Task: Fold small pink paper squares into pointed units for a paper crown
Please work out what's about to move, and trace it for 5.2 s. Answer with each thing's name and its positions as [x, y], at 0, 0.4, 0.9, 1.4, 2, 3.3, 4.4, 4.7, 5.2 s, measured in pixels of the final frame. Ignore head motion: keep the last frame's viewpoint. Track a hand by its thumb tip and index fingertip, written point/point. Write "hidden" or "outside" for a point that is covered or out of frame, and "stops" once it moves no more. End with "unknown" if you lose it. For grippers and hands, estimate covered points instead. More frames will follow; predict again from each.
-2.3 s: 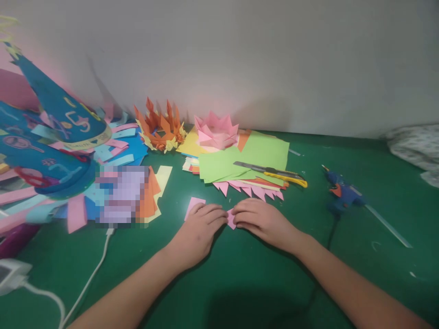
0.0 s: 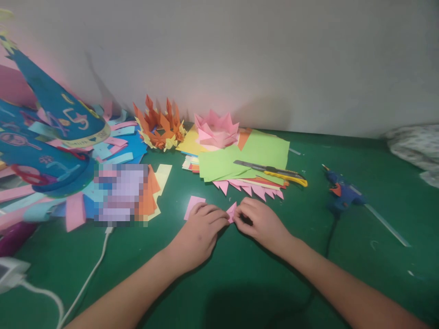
left hand: [232, 231]/[247, 229] [231, 230]/[247, 228] [230, 231]/[247, 228] [229, 230]/[247, 227] [231, 231]/[248, 228] [231, 230]/[246, 231] [240, 223]/[240, 228] [237, 222]/[236, 227] [237, 222]/[235, 225]
right hand: [249, 217]/[254, 226] [251, 224]/[251, 227] [251, 221]/[248, 226] [251, 225]/[247, 224] [250, 219]/[253, 225] [254, 216]/[248, 224] stops

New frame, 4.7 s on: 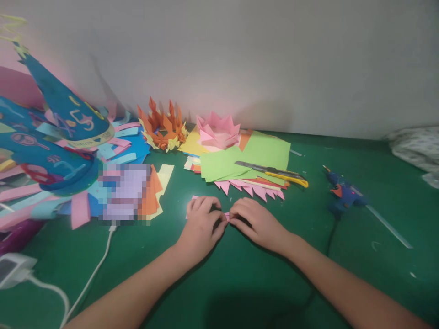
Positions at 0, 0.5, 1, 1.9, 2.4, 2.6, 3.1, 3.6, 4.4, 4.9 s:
small folded pink paper: [228, 217] [227, 216] [228, 216] [234, 220] [231, 226] [230, 227] [233, 226] [232, 228] [233, 230] [233, 231]
left hand: [238, 221]/[237, 226] [238, 222]/[236, 224] [236, 221]/[237, 224] [234, 219]/[234, 221] [242, 222]/[239, 225] [244, 220]/[240, 226] [250, 226]/[242, 228] [249, 228]/[242, 229] [249, 226]/[243, 230] [248, 231]/[242, 233]

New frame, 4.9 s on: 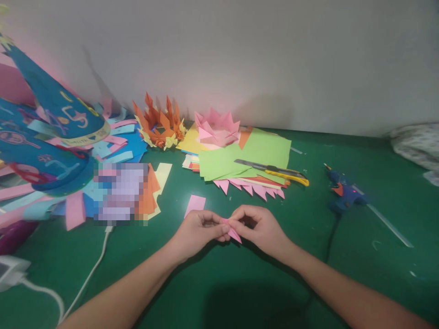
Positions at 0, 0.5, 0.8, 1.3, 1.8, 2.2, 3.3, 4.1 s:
small folded pink paper: [233, 231] [232, 232] [233, 232] [229, 215] [229, 219] [228, 221] [231, 220] [230, 224]
left hand: [248, 231]/[242, 233] [247, 230]/[240, 234] [248, 231]/[239, 234] [246, 224]/[242, 228] [247, 227]/[242, 231] [250, 230]/[239, 235] [244, 221]/[241, 226] [247, 224]/[241, 228]
right hand: [243, 225]/[246, 231] [242, 225]/[244, 233] [242, 224]/[244, 232] [244, 220]/[240, 213] [244, 226]/[240, 215] [242, 223]/[241, 218] [243, 222]/[243, 223] [248, 228]/[243, 230]

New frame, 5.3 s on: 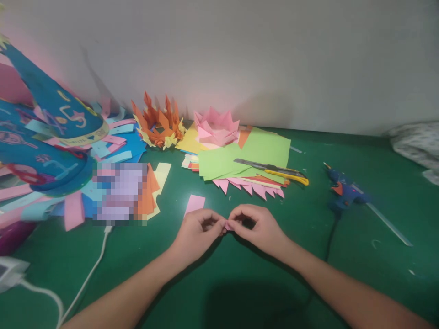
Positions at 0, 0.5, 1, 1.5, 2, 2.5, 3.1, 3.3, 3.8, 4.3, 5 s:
right hand: [244, 225]/[244, 230] [243, 224]/[245, 230] [244, 223]/[246, 230] [244, 228]/[243, 233] [248, 232]/[241, 230] [246, 224]/[241, 227] [245, 228]/[245, 232] [246, 228]/[245, 234] [245, 232]/[248, 236] [252, 232]/[251, 235] [253, 234]/[251, 236]

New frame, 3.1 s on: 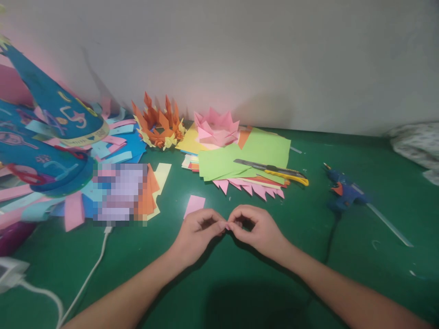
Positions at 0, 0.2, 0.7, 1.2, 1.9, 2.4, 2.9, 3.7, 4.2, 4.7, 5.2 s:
left hand: [241, 226]/[240, 233] [242, 226]/[239, 233] [243, 227]/[238, 236] [241, 229]/[237, 230] [237, 232]/[238, 234] [236, 233]/[236, 241] [240, 227]/[241, 236] [243, 222]/[235, 233] [241, 222]/[235, 233] [244, 226]/[237, 237] [244, 237]/[241, 243]
right hand: [245, 228]/[245, 233] [246, 228]/[245, 234] [245, 233]/[248, 236] [252, 233]/[251, 235] [253, 234]/[251, 237] [253, 237]/[250, 241] [251, 233]/[250, 236] [244, 234]/[244, 232] [247, 229]/[243, 231] [249, 231]/[249, 232] [248, 231]/[252, 222]

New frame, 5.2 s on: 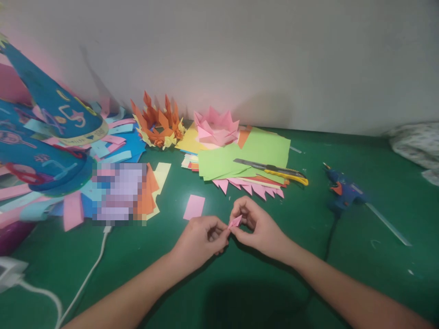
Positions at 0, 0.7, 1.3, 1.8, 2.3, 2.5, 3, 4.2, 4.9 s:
small folded pink paper: [235, 222] [234, 220] [233, 217] [235, 220] [231, 222] [231, 216] [231, 222] [285, 192] [284, 193]
small pink paper square: [194, 207] [194, 207] [194, 207] [194, 207] [194, 207] [194, 207] [194, 207] [205, 206] [215, 216]
left hand: [243, 237]/[241, 243] [241, 233]/[235, 240] [243, 226]/[236, 234] [241, 236]/[240, 235] [247, 228]/[239, 236] [244, 224]/[237, 232] [244, 230]/[239, 236] [221, 212]/[224, 208] [233, 226]/[225, 214]
right hand: [247, 231]/[251, 221] [245, 228]/[254, 215] [245, 224]/[248, 207] [247, 223]/[253, 213] [246, 223]/[245, 212] [248, 218]/[244, 201] [246, 223]/[247, 227] [305, 201]/[295, 199] [288, 214]/[282, 210]

